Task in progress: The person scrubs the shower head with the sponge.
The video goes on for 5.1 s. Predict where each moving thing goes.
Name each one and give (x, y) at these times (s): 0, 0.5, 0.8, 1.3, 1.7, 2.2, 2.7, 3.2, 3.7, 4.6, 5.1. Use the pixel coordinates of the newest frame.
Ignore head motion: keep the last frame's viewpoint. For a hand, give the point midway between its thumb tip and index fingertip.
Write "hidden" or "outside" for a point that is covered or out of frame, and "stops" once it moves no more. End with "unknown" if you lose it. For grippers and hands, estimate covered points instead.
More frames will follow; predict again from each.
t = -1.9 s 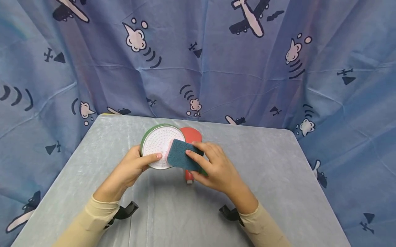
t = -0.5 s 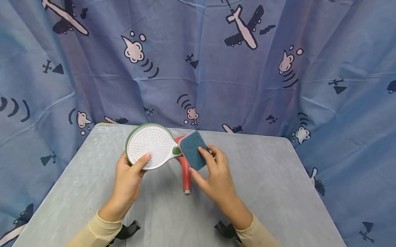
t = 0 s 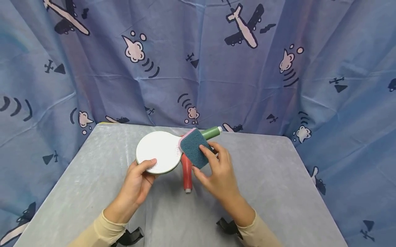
green shower head: (170, 149) (178, 153) (175, 148) (173, 147) (173, 143) (173, 140) (168, 135) (167, 136) (165, 141) (182, 148) (180, 147)
pink and teal sponge: (196, 148) (201, 147) (215, 137) (197, 146) (224, 133) (234, 128) (232, 131) (229, 133) (229, 133) (220, 136) (231, 130)
left hand: (161, 154) (170, 159) (166, 156) (164, 154) (161, 152) (158, 147) (155, 145) (144, 141) (151, 142) (169, 156) (167, 155)
right hand: (206, 156) (209, 153) (221, 145) (210, 152) (231, 140) (244, 135) (242, 137) (239, 138) (238, 140) (227, 147) (234, 142)

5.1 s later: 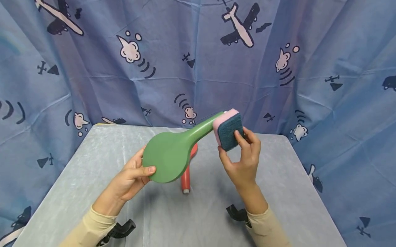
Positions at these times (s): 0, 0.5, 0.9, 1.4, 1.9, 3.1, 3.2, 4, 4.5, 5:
green shower head: (177, 148) (175, 148) (173, 147) (172, 152) (169, 153) (150, 140) (151, 141) (147, 136) (139, 132) (135, 133)
pink and teal sponge: (228, 130) (223, 131) (209, 140) (212, 138) (226, 131) (211, 138) (211, 138) (208, 140) (202, 143) (196, 147)
left hand: (165, 156) (163, 155) (161, 160) (161, 163) (153, 163) (130, 135) (132, 136) (133, 136) (135, 137) (136, 139)
right hand: (231, 141) (227, 141) (218, 147) (220, 145) (232, 136) (221, 143) (221, 143) (218, 145) (213, 148) (208, 151)

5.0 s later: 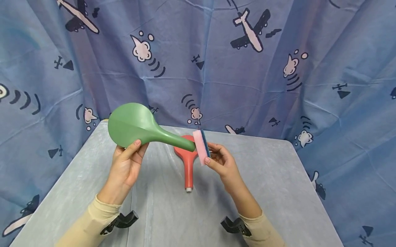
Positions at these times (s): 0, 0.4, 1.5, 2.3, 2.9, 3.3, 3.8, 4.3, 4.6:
green shower head: (144, 130) (144, 128) (149, 148) (149, 151) (149, 152) (149, 153) (152, 152) stops
pink and teal sponge: (202, 147) (204, 145) (211, 141) (211, 141) (213, 141) (213, 141) (213, 140) (214, 140) (216, 139)
left hand: (144, 135) (141, 131) (148, 143) (149, 144) (147, 145) (144, 145) (143, 136) (169, 150) (184, 159)
right hand: (213, 152) (214, 150) (219, 147) (220, 147) (220, 146) (221, 146) (221, 146) (223, 146) (224, 145)

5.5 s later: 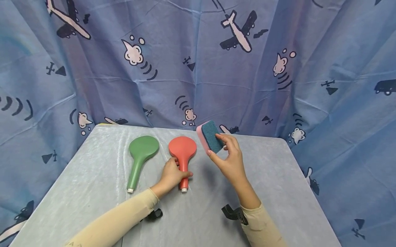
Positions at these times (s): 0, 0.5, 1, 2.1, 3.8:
red shower head: (183, 155) (185, 155) (183, 150) (178, 147) (175, 136)
pink and teal sponge: (210, 138) (209, 139) (208, 139) (206, 139) (186, 153)
left hand: (192, 166) (188, 166) (184, 160) (171, 161) (170, 161)
right hand: (218, 143) (217, 144) (216, 144) (215, 145) (201, 156)

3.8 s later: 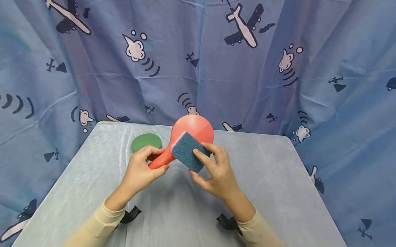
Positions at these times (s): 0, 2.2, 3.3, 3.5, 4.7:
red shower head: (179, 134) (178, 150) (177, 137) (178, 138) (177, 145)
pink and teal sponge: (190, 152) hidden (195, 148) (207, 141) (199, 144)

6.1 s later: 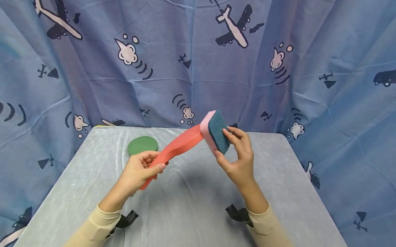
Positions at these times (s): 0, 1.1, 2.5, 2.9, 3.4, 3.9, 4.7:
red shower head: (177, 147) (174, 157) (177, 147) (183, 149) (180, 148) (179, 152) (176, 152)
pink and teal sponge: (215, 132) (218, 144) (213, 136) (216, 134) (218, 133) (214, 135) (199, 147)
left hand: (172, 162) (163, 165) (167, 158) (171, 164) (172, 162) (172, 162) (172, 165)
right hand: (226, 142) (230, 155) (224, 142) (227, 141) (229, 139) (225, 144) (212, 152)

